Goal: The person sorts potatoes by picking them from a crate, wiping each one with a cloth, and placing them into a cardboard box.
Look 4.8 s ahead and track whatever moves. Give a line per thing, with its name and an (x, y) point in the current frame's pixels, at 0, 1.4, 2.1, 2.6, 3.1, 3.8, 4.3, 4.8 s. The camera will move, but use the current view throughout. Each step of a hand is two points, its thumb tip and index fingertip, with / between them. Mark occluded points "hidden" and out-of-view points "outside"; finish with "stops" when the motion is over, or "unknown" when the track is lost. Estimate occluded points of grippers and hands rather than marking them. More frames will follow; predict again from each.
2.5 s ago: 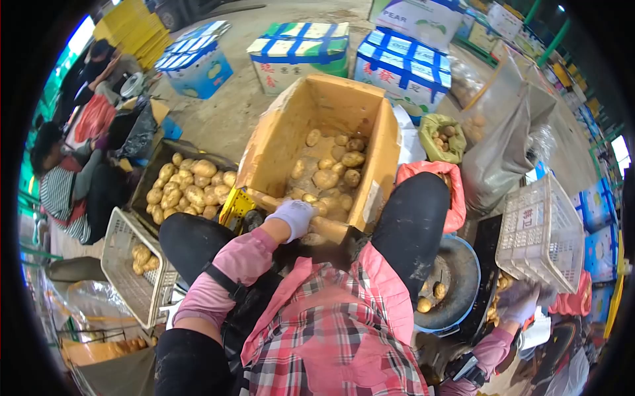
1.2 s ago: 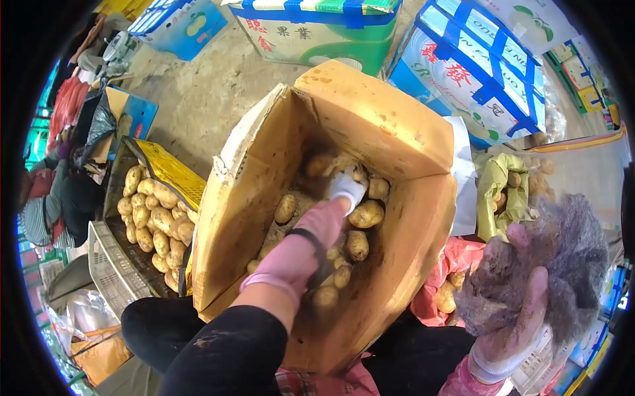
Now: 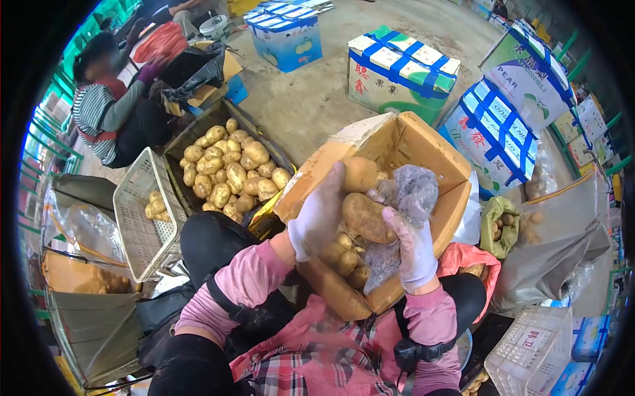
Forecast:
grey-purple wiping cloth: (407, 203) (412, 196) (488, 354) (428, 241) (378, 226) (396, 211) (414, 211) (426, 245)
small round potato: (359, 174) (387, 191) (468, 351) hidden hidden hidden hidden hidden
long potato: (367, 218) (350, 197) (378, 219) (380, 236) (367, 239) (351, 244) (374, 239) (380, 232)
left hand: (341, 162)/(367, 165) (364, 206)/(362, 175) (373, 246)/(375, 195) (378, 257)/(379, 204) (349, 210)/(360, 209) (360, 239)/(367, 227) (372, 243)/(373, 217) (369, 250)/(377, 217)
right hand: (388, 211)/(385, 196) (398, 195)/(395, 177) (491, 351)/(495, 343) (404, 253)/(409, 238) (373, 241)/(386, 210) (391, 211)/(391, 210) (398, 225)/(401, 210) (409, 240)/(404, 216)

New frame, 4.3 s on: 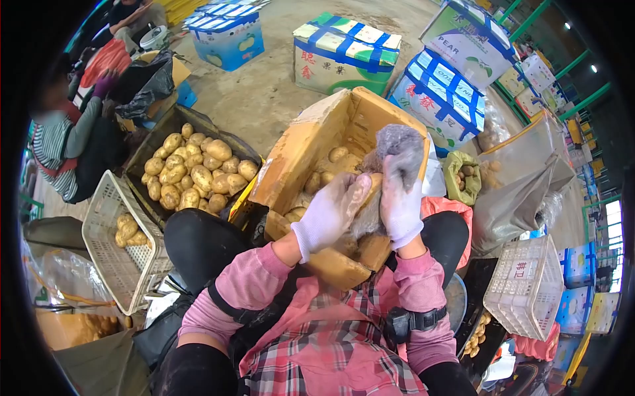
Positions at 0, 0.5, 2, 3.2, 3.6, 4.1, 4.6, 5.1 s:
grey-purple wiping cloth: (395, 158) (414, 183) (468, 129) (462, 136) (431, 134) (393, 136) (355, 137) (385, 141)
long potato: (365, 190) (372, 179) hidden hidden hidden hidden hidden hidden
left hand: (365, 193)/(357, 174) (367, 196)/(366, 168) (340, 176)/(336, 173) (363, 190)/(350, 178) (373, 152)/(362, 138) (352, 178)/(350, 148) (344, 175)/(338, 147) (376, 178)/(368, 150)
right hand: (384, 173)/(383, 160) (400, 180)/(387, 164) (467, 137)/(465, 128) (472, 135)/(457, 125) (427, 140)/(421, 129) (395, 138)/(379, 136) (354, 149)/(350, 136) (378, 140)/(373, 138)

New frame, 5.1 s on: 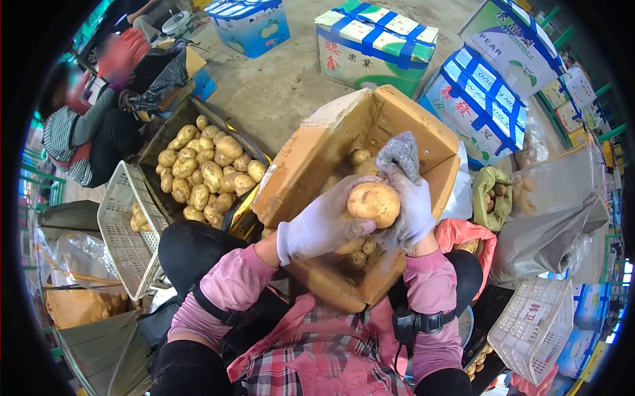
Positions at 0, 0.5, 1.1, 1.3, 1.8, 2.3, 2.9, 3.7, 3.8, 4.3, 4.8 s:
grey-purple wiping cloth: (399, 166) (376, 175) (406, 171) (383, 170) (376, 174) (321, 198) (379, 174) (375, 176) (396, 164) (375, 175) (374, 179)
round yellow potato: (373, 204) (361, 203) (359, 183) (360, 198) (345, 208) (293, 168) hidden hidden hidden hidden hidden
oval yellow potato: hidden hidden hidden (341, 240) (324, 251) (306, 205) (351, 178) (344, 181) (350, 182) (334, 181) (268, 145)
left hand: (373, 224)/(372, 181) (355, 221)/(359, 185) (360, 203)/(353, 167) (367, 214)/(362, 181) (346, 225)/(354, 189) (282, 175)/(279, 157) (226, 164)/(222, 161) (355, 205)/(355, 157) (354, 208)/(355, 156) (336, 206)/(340, 162) (276, 158)/(268, 139)
right hand: (390, 165)/(385, 160) (371, 183)/(366, 186) (384, 186)/(378, 168) (374, 191)/(371, 178) (370, 182)/(363, 180) (308, 207)/(312, 194) (359, 186)/(361, 167) (373, 182)/(365, 169) (378, 172)/(373, 162) (357, 186)/(360, 165) (370, 167)/(360, 161)

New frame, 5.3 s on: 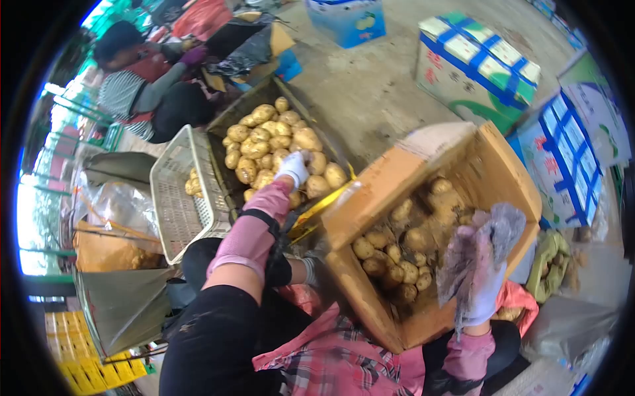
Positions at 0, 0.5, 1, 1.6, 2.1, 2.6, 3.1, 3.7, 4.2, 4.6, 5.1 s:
grey-purple wiping cloth: (481, 243) (570, 249) (581, 280) (549, 260) (463, 236) (468, 258) (458, 266) (482, 258) (464, 259) (473, 259) (508, 262)
oblong yellow potato: hidden hidden hidden (460, 235) (430, 285) (435, 283) (439, 276) (426, 264) (415, 254) (405, 245) (266, 178)
left hand: (309, 168)/(311, 158) (472, 212)/(469, 202) (414, 215)/(413, 206) (475, 204)/(481, 218) (450, 258)/(457, 242) (442, 260)/(457, 242) (447, 249)/(456, 244) (421, 219)/(434, 221) (432, 249)/(452, 228) (389, 217)/(413, 222) (271, 183)/(272, 177)
right hand: (487, 235)/(484, 220) (576, 246)/(565, 225) (586, 279)/(577, 260) (549, 261)/(551, 241) (463, 248)/(475, 220) (460, 257)/(459, 237) (477, 239)/(464, 241) (433, 269)/(434, 252) (425, 267)/(437, 241) (485, 230)/(484, 217) (535, 232)/(532, 213)

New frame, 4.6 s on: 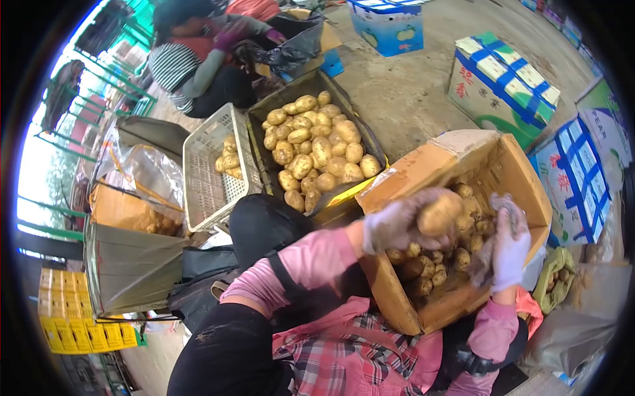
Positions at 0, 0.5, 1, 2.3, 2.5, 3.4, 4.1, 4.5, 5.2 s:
grey-purple wiping cloth: (493, 238) (523, 242) (560, 241) (501, 239) (497, 208) (524, 218) (522, 234) (510, 239) (514, 220)
oblong yellow potato: (440, 214) (302, 161) hidden hidden hidden hidden hidden hidden hidden
large brown potato: hidden hidden hidden (464, 188) (465, 173) (479, 222) (486, 226) (478, 211) (471, 219)
left hand: (429, 186)/(446, 196) (307, 167)/(308, 161) (479, 229)/(480, 220) (457, 159)/(471, 175) (460, 145)/(476, 158) (484, 180)/(499, 191) (488, 177)/(514, 215) (478, 177)/(492, 197) (482, 199)/(484, 193)
right hand: (504, 211)/(503, 202) (545, 215)/(543, 202) (568, 225)/(570, 213) (453, 243)/(452, 229) (482, 230)/(488, 217) (496, 218)/(498, 201) (540, 210)/(530, 191) (520, 214)/(523, 198) (494, 228)/(503, 201)

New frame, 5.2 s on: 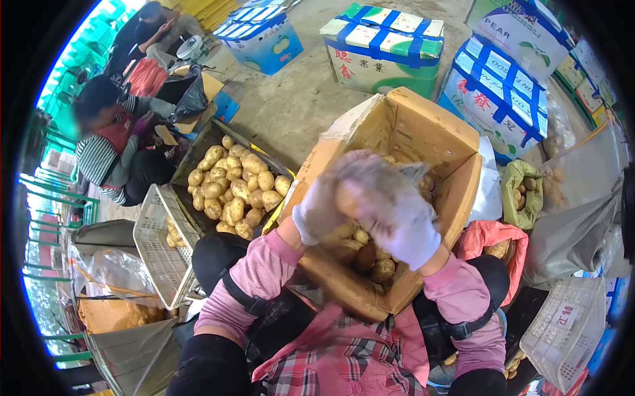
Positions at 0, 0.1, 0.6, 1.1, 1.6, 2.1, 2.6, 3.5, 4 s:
grey-purple wiping cloth: (392, 176) (404, 180) (396, 200) (397, 161) (402, 218) (409, 263) (387, 235) (490, 194) (513, 200)
large brown potato: (350, 198) (353, 205) (368, 189) (367, 192) (130, 213) (211, 229) (219, 223) hidden hidden
left hand: (356, 173)/(366, 163) (360, 187)/(369, 173) (373, 188)/(363, 160) (373, 222)/(378, 171) (104, 211)/(139, 185) (209, 226)/(201, 226) (226, 224)/(211, 219) (364, 243)/(354, 236) (346, 258)/(342, 248)
right hand: (374, 196)/(365, 166) (384, 186)/(374, 165) (375, 188)/(380, 159) (406, 170)/(394, 160) (399, 176)/(392, 168) (408, 243)/(408, 232) (387, 213)/(387, 203) (504, 150)/(497, 138) (518, 164)/(515, 155)

